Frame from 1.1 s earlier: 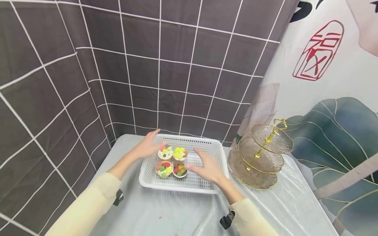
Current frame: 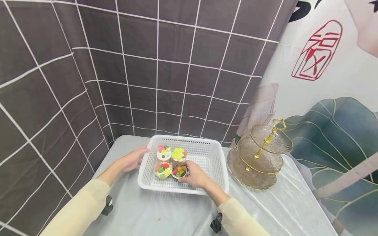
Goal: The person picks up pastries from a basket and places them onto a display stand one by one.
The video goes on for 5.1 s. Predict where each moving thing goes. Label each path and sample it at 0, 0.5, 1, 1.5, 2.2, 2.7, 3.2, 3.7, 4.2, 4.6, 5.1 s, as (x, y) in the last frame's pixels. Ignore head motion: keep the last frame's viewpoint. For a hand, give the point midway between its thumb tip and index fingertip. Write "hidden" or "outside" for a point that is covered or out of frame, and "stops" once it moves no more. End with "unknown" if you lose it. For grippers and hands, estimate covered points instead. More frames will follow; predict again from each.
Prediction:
chocolate cupcake with fruit topping: (180, 172) (179, 173) (181, 173) (206, 162) (260, 139) (277, 138) (284, 139) (285, 138) (298, 135) (288, 138) (282, 140)
right hand: (182, 173) (182, 175) (183, 176) (208, 163) (265, 142) (283, 140) (290, 142) (292, 140) (305, 138) (295, 140) (289, 141)

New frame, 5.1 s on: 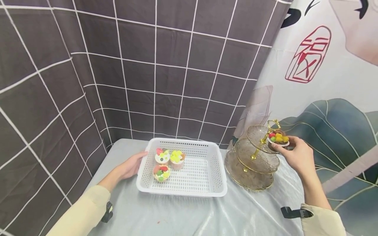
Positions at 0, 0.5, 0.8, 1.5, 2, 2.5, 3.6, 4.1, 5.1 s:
right hand: (284, 142) (285, 143) (288, 142) (266, 137) (229, 150) (206, 159) (180, 157) (178, 155) (177, 156)

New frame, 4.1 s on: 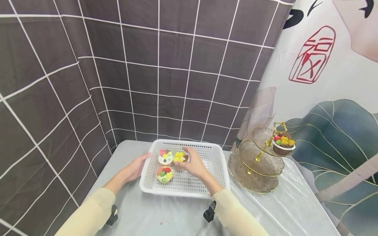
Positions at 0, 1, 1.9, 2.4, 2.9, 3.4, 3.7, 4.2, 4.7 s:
cream cupcake with strawberry and green fruit: (165, 174) (165, 174) (165, 174) (164, 176) (164, 177) (184, 169) (201, 162) (236, 146) (254, 145)
right hand: (181, 156) (179, 157) (166, 173) (166, 179) (165, 179) (187, 170) (205, 163) (240, 148) (261, 147)

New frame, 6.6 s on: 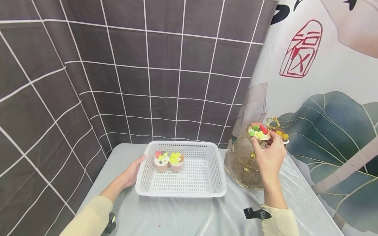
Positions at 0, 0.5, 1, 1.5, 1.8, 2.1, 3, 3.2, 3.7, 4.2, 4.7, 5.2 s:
right hand: (265, 135) (265, 135) (263, 138) (264, 139) (265, 139) (263, 136) (199, 154) (192, 157) (182, 155) (179, 159) (178, 163) (178, 166)

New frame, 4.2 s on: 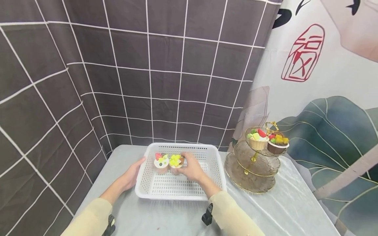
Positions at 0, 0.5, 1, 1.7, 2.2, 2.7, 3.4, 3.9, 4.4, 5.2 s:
pink cupcake with yellow fruit topping: (176, 163) (176, 165) (175, 167) (200, 158) (236, 159) (249, 161) stops
right hand: (179, 162) (178, 166) (178, 168) (203, 159) (241, 161) (256, 161) (255, 157) (254, 158) (257, 162) (224, 163)

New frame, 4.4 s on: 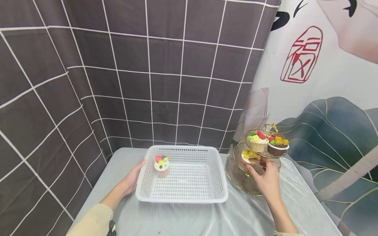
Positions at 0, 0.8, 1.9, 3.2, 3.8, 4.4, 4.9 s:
right hand: (258, 163) (224, 164) (186, 163) (172, 163) stops

